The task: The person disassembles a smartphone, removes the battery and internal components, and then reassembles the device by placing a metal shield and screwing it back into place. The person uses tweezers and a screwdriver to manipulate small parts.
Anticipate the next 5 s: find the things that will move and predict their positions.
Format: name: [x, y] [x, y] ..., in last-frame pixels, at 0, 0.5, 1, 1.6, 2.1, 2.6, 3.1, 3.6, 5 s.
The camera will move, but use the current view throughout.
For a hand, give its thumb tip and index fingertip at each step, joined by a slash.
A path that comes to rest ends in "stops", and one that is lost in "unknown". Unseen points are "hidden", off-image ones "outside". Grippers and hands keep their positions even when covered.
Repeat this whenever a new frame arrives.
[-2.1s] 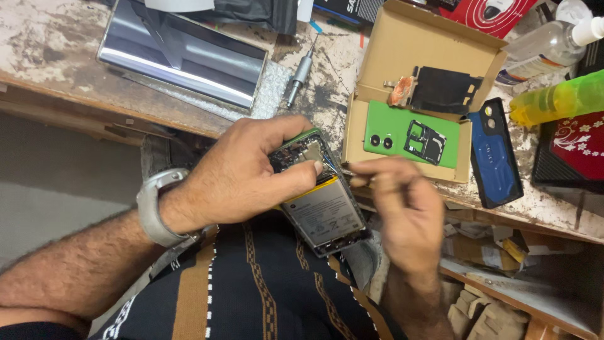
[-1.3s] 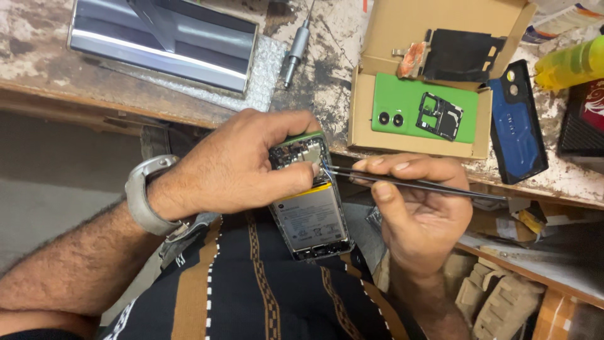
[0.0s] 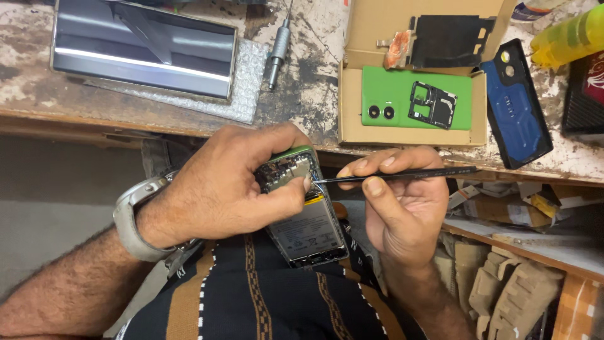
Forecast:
black ESD tweezers: [396, 176] [398, 184] [392, 218] [366, 245] [363, 249] [355, 251] [364, 248] [359, 249] [352, 156]
left hand: [302, 184]/[308, 163] [304, 184]/[300, 167] [295, 171]/[309, 145] [296, 169]/[309, 146] [296, 172]/[306, 152] [292, 173]/[303, 157] [293, 176]/[301, 159] [288, 174]/[300, 157] [301, 177]/[310, 139]
right hand: [370, 181]/[387, 168] [370, 186]/[390, 178] [355, 207]/[380, 202] [330, 213]/[346, 211] [328, 213]/[341, 213] [322, 219]/[337, 217] [327, 217]/[342, 215] [324, 215]/[338, 214] [317, 177]/[331, 138]

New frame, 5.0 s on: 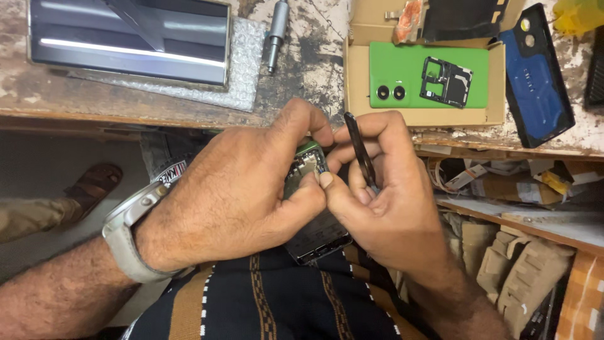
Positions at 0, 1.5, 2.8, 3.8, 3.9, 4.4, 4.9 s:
opened green smartphone with exposed battery: [310, 200] [311, 202] [282, 149] [284, 172] [285, 173] [284, 178] [286, 180]
black ESD tweezers: [362, 156] [373, 176] [447, 167] [480, 168] [482, 167] [421, 161] [425, 173]
left hand: [306, 181]/[315, 137] [307, 175]/[317, 140] [271, 130]/[263, 71] [284, 153]/[245, 47] [285, 156]/[245, 50] [289, 166]/[250, 56] [289, 167]/[250, 60]
right hand: [323, 179]/[338, 136] [338, 187]/[342, 153] [409, 160]/[409, 146] [466, 168]/[471, 148] [464, 166]/[466, 153] [393, 162]/[407, 142] [391, 167]/[398, 159]

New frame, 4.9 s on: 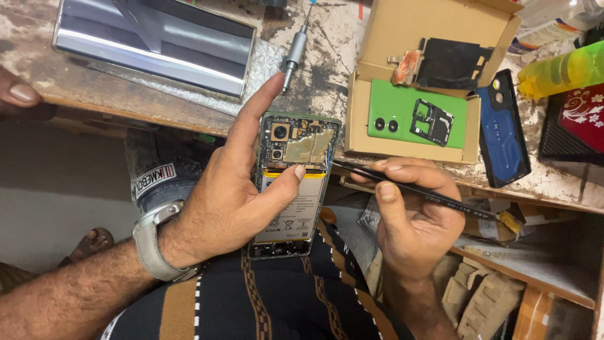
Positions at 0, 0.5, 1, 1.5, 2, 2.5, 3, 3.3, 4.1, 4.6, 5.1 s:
opened green smartphone with exposed battery: [293, 185] [295, 186] [294, 185] [296, 185] [296, 185] [297, 189] [280, 183] [287, 184] [282, 194] [281, 188] [279, 188]
black ESD tweezers: [412, 189] [398, 165] [410, 179] [397, 163] [411, 185] [397, 165] [401, 199] [405, 200] [406, 208] [403, 228] [388, 238]
left hand: [296, 174]/[275, 77] [297, 176]/[279, 81] [296, 174]/[277, 78] [299, 175]/[281, 79] [298, 176]/[280, 80] [299, 180]/[284, 84] [308, 194]/[278, 102] [312, 192]/[290, 122] [305, 200]/[287, 132] [303, 195]/[279, 135] [300, 193]/[279, 132]
right hand: [382, 182]/[389, 175] [389, 167]/[390, 153] [390, 176]/[399, 162] [392, 164]/[389, 152] [386, 184]/[396, 172] [389, 166]/[387, 154] [370, 197]/[378, 190] [375, 199]/[382, 191] [386, 201]/[391, 188] [367, 217]/[376, 211] [352, 219]/[361, 211]

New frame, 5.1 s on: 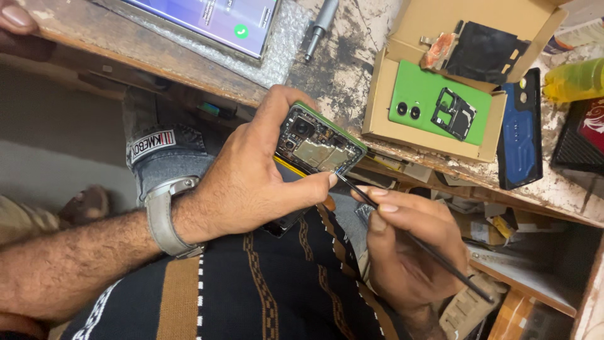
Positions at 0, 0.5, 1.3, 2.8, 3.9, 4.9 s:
opened green smartphone with exposed battery: [305, 170] [303, 170] [313, 173] [313, 175] [232, 150] [262, 146]
black ESD tweezers: [413, 237] [478, 263] [386, 156] [390, 160] hidden hidden
large smartphone with glossy screen: [189, 13] [189, 13] [189, 13] [189, 13] outside [17, 228]
left hand: [326, 179]/[313, 111] [326, 177]/[303, 110] [332, 174]/[307, 107] [332, 181]/[316, 118] [249, 125]/[228, 70] [256, 140]/[239, 39]
right hand: [376, 213]/[388, 206] [435, 242]/[438, 227] [345, 173]/[374, 124] [353, 173]/[370, 133] [258, 71]/outside [272, 291]/[244, 104]

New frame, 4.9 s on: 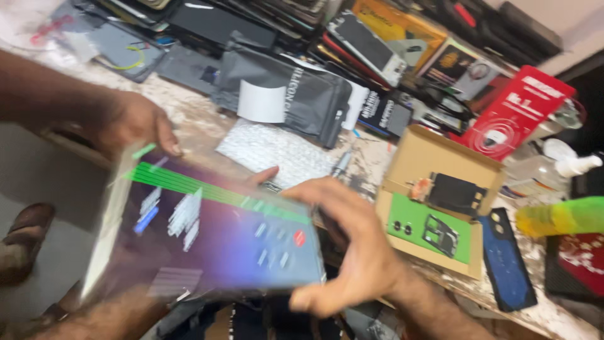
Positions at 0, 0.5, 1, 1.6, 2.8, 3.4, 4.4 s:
opened green smartphone with exposed battery: [284, 233] [296, 232] [308, 221] [307, 222] [278, 212] [262, 204] [304, 215]
black ESD tweezers: hidden hidden [399, 263] [365, 202] [333, 177] [271, 139] [260, 154]
black shield sheet with copper foil: [448, 194] [448, 194] [448, 194] [448, 194] [448, 194] [448, 194] [432, 186]
left hand: [279, 230]/[276, 172] [317, 212]/[308, 178] [320, 216]/[316, 174] [319, 220]/[312, 182] [290, 199]/[283, 177] [271, 191]/[266, 161] [315, 203]/[309, 177]

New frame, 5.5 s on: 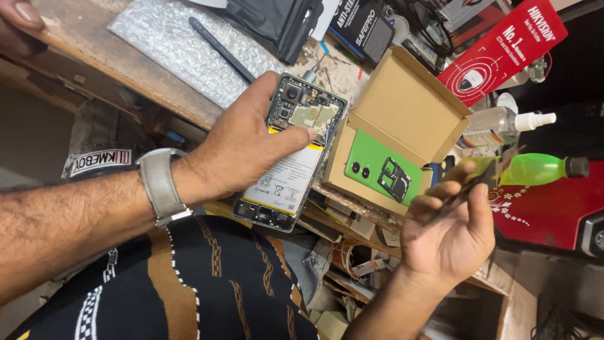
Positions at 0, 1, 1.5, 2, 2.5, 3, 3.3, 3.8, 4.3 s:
opened green smartphone with exposed battery: [291, 151] [300, 156] [305, 160] [299, 166] [284, 179] [275, 182] [274, 181] [299, 177] [305, 174]
black shield sheet with copper foil: [467, 189] [410, 211] [386, 211] [363, 205] [361, 212] [351, 221] [352, 225] [363, 205] [314, 185]
left hand: [308, 131]/[299, 100] [315, 132]/[303, 107] [307, 146]/[300, 112] [300, 150]/[300, 120] [290, 127]/[295, 129] [288, 120]/[297, 127] [287, 120]/[295, 129] [300, 138]/[300, 132] [298, 161]/[305, 130]
right hand: [486, 192]/[474, 176] [424, 204]/[427, 180] [408, 196]/[402, 166] [375, 196]/[400, 197] [377, 208]/[390, 208] [365, 214]/[379, 211] [366, 216]/[380, 215] [374, 203]/[395, 201] [304, 193]/[323, 167]

